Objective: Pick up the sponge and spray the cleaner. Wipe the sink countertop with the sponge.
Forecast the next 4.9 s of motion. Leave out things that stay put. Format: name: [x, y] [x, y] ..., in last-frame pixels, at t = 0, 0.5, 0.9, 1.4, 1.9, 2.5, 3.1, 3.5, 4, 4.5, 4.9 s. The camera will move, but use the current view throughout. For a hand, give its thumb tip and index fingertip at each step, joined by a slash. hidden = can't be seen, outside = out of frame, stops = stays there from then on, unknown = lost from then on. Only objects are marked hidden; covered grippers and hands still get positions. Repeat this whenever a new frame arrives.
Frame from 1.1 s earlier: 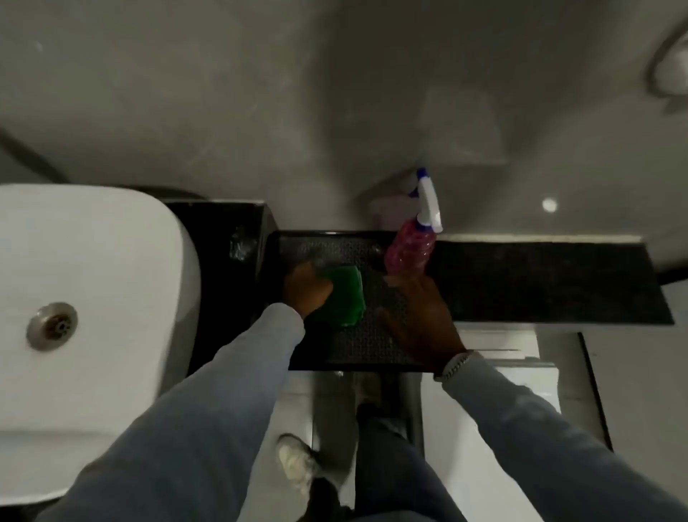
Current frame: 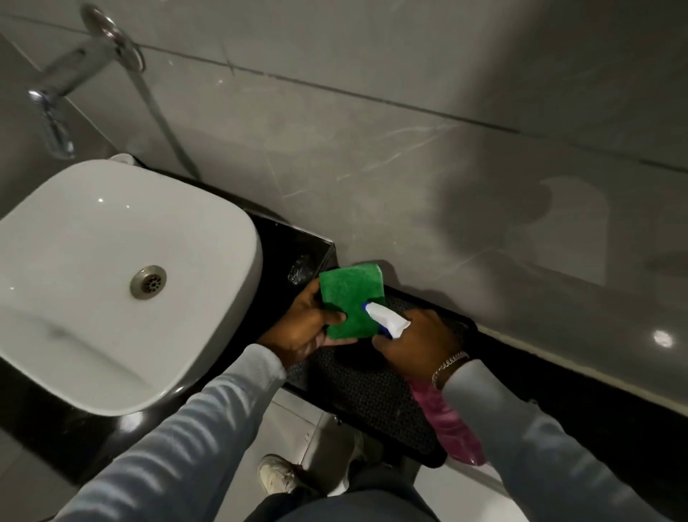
green sponge: [351, 300] [348, 300] [343, 314] [348, 322] [297, 266] [288, 303] [297, 273] [259, 361] [207, 437] [235, 376] [200, 435]
pink spray bottle: [432, 396] [439, 389] [448, 326] [461, 322] stops
left hand: [345, 321]/[346, 282] [342, 324]/[341, 279] [335, 331]/[327, 298] [336, 349]/[333, 302] [155, 326]/[155, 305] [159, 356]/[124, 312] [157, 355]/[121, 312] [158, 360]/[125, 313] [125, 353]/[96, 302] [101, 356]/[88, 300] [102, 356]/[92, 300]
right hand: [376, 334]/[364, 295] [390, 336]/[384, 316] [454, 298]/[457, 279] [360, 346]/[371, 324] [291, 298]/[294, 263] [273, 311]/[279, 287] [285, 277]/[294, 255] [256, 377]/[249, 342] [203, 451]/[202, 415] [206, 392]/[235, 359] [186, 448]/[204, 407]

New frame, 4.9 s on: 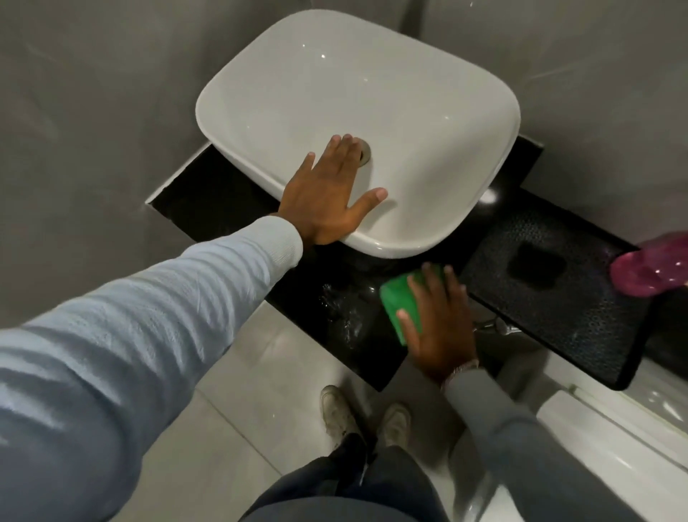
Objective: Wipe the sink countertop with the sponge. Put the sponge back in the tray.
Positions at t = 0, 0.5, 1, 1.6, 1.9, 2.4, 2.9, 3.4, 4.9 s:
green sponge: [412, 302] [390, 340] [400, 297] [383, 304] [314, 260] [320, 287] [285, 251] [249, 253] [556, 289]
left hand: [378, 193]/[353, 142] [380, 193]/[358, 144] [274, 154]/[285, 109] [252, 148]/[275, 105] [253, 147]/[275, 107] [246, 148]/[271, 104] [258, 139]/[287, 93] [266, 138]/[296, 91] [531, 289]/[532, 244]
right hand: [402, 310]/[412, 280] [375, 365]/[390, 326] [374, 295]/[416, 284] [364, 301]/[401, 290] [290, 245]/[329, 239] [294, 301]/[318, 282] [262, 241]/[289, 227] [208, 264]/[215, 260] [557, 297]/[563, 292]

